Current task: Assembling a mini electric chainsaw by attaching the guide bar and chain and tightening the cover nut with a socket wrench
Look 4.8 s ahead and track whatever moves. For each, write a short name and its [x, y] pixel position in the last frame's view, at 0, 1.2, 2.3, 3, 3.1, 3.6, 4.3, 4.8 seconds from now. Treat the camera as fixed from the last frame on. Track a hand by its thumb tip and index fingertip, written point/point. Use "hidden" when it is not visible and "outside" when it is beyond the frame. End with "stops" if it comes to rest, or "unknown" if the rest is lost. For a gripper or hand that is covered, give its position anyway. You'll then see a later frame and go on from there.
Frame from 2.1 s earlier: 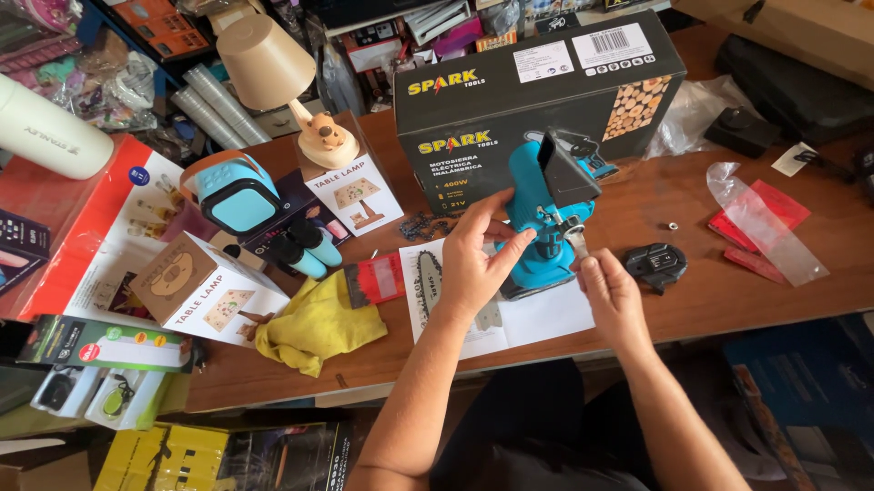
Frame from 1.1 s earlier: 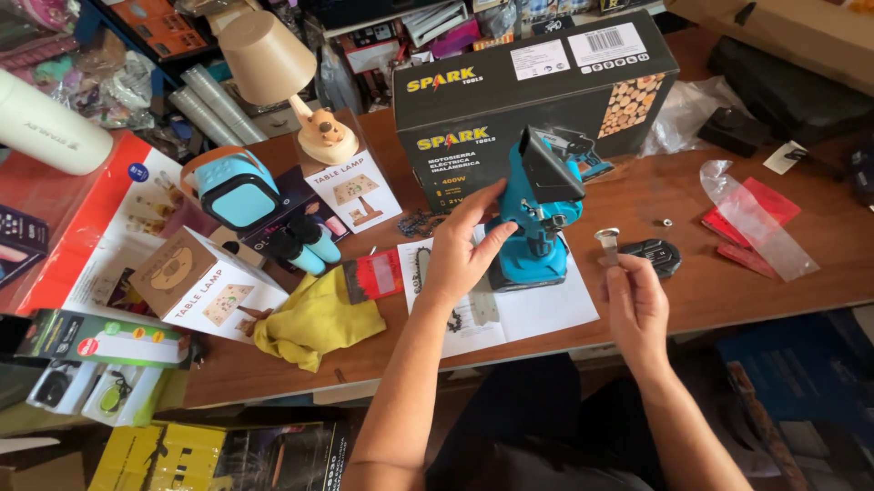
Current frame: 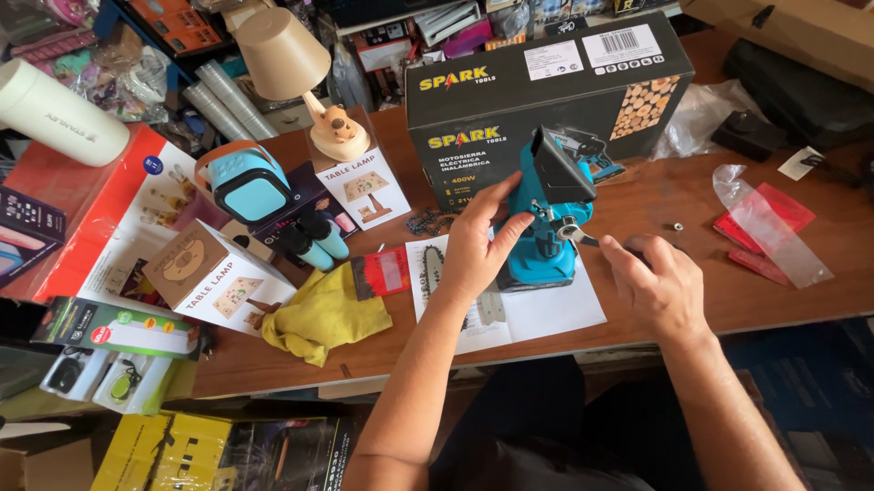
small metal wrench: [591, 241] [589, 243] [585, 246] [577, 253] [576, 253] [582, 251] [582, 252] [590, 246]
right hand: [623, 254]/[605, 242] [617, 256]/[602, 246] [597, 258]/[592, 246] [580, 270]/[582, 259] [576, 273]/[579, 261] [589, 265]/[589, 254] [588, 267]/[589, 256] [621, 255]/[607, 245]

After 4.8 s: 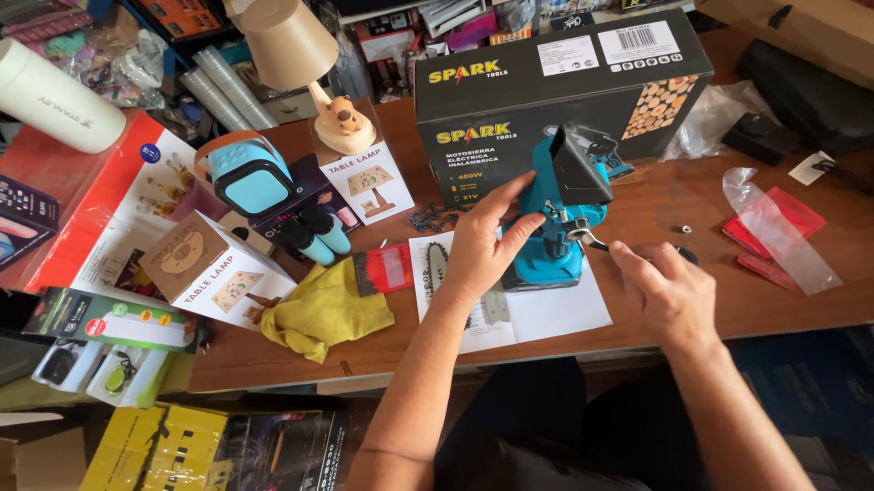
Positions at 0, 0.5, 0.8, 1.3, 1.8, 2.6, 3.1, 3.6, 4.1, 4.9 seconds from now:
small metal wrench: [599, 245] [597, 250] [587, 254] [603, 241] [604, 235] [624, 264] [595, 249] [597, 240] [612, 226] [616, 254]
left hand: [539, 218]/[532, 176] [543, 217]/[532, 173] [542, 217]/[531, 173] [540, 219]/[533, 178] [538, 218]/[533, 175] [533, 221]/[515, 184] [525, 216]/[502, 182] [531, 224]/[515, 185] [534, 229]/[525, 186] [544, 215]/[535, 166]
right hand: [630, 256]/[617, 246] [615, 262]/[602, 252] [592, 270]/[592, 258] [638, 244]/[619, 239] [649, 222]/[629, 232] [648, 281]/[651, 268] [611, 260]/[612, 257] [614, 246]/[615, 247] [655, 223]/[623, 224] [635, 266]/[636, 257]

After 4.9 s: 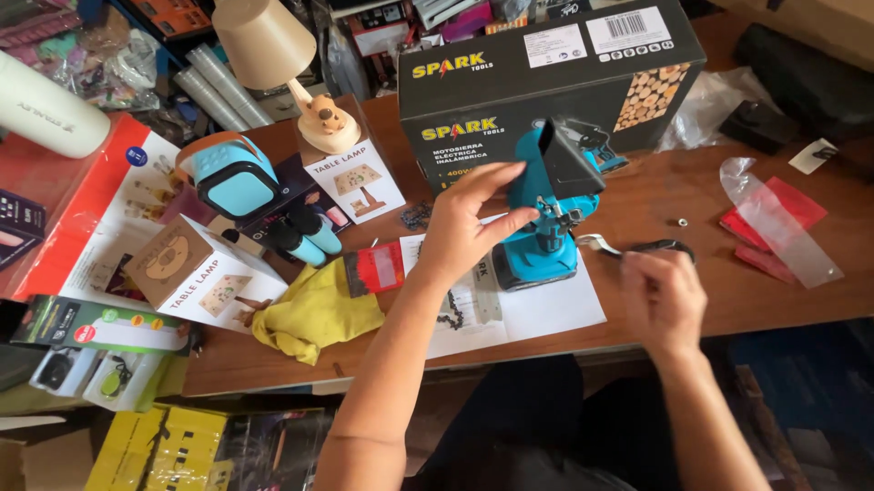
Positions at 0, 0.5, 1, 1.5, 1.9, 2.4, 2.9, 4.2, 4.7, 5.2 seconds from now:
small metal wrench: [610, 251] [593, 237] [603, 230] [637, 227] [662, 225] [587, 237] [588, 234] [599, 241] [597, 237] [614, 222]
left hand: [534, 214]/[522, 164] [527, 214]/[516, 169] [531, 219]/[522, 174] [533, 220]/[525, 175] [548, 238]/[505, 106] [574, 197]/[568, 143] [573, 192]/[571, 152] [585, 194]/[577, 164] stops
right hand: [630, 263]/[630, 254] [607, 240]/[607, 237] [642, 233]/[624, 230] [598, 244]/[603, 245] [686, 235]/[698, 244] [594, 248]/[600, 244] [598, 242]/[602, 239] [612, 251]/[614, 246] [607, 243]/[610, 244] [657, 221]/[632, 222]

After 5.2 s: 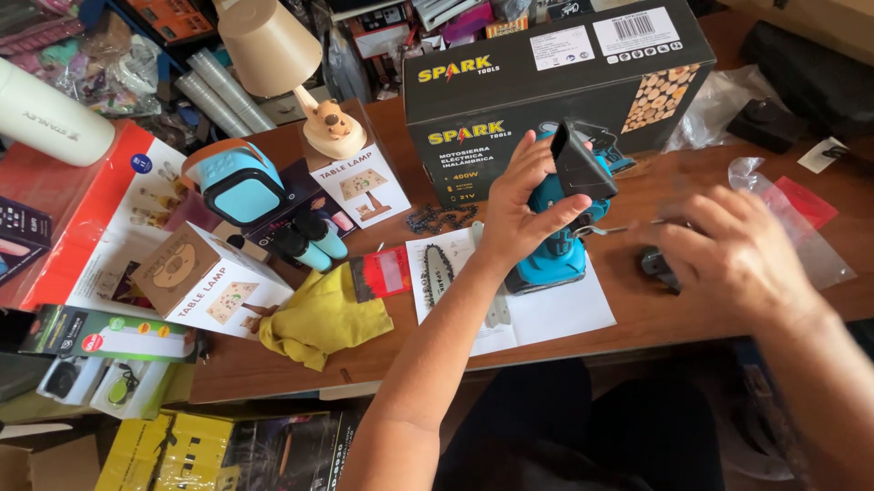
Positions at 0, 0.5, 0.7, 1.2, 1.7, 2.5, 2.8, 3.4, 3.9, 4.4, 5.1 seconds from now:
small metal wrench: [617, 230] [607, 238] [643, 240] [593, 253] [593, 251] [616, 234] [614, 245] [600, 254] [604, 252] [617, 244] [631, 249]
right hand: [662, 229]/[636, 230] [650, 270]/[597, 252] [700, 241]/[676, 246] [600, 268]/[605, 265] [598, 261]/[605, 261] [663, 227]/[630, 234] [609, 256]/[623, 255] [607, 265]/[613, 258] [610, 261]/[616, 259] [642, 244]/[638, 250] [597, 255]/[634, 253]

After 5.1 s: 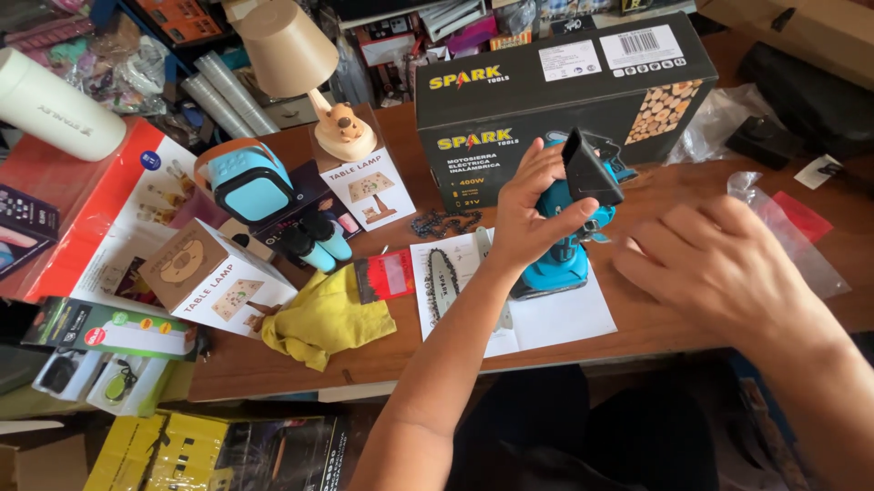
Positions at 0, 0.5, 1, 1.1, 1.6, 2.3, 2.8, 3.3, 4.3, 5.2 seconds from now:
teal mini chainsaw body: [565, 213] [559, 207] [542, 205] [543, 205] [547, 205] [543, 206] [552, 212] [564, 222] [573, 223] [567, 230]
small metal wrench: [632, 245] [651, 275] [614, 236] [603, 226] [599, 226] [598, 283] [596, 264] [600, 256] [606, 252] [623, 247]
left hand: [594, 199]/[587, 179] [569, 204]/[576, 159] [517, 224]/[510, 206] [517, 224]/[508, 210] [520, 224]/[514, 211] [509, 236]/[500, 214] [542, 238]/[512, 190] [563, 219]/[552, 182] [571, 217]/[561, 188] [567, 227]/[563, 196]
right hand: [599, 251]/[635, 249] [654, 286]/[656, 282] [568, 238]/[590, 253] [556, 231]/[578, 236] [558, 223]/[588, 244] [599, 292]/[601, 280] [604, 284]/[610, 267] [611, 278]/[614, 262] [620, 264]/[618, 260] [660, 239]/[639, 247]

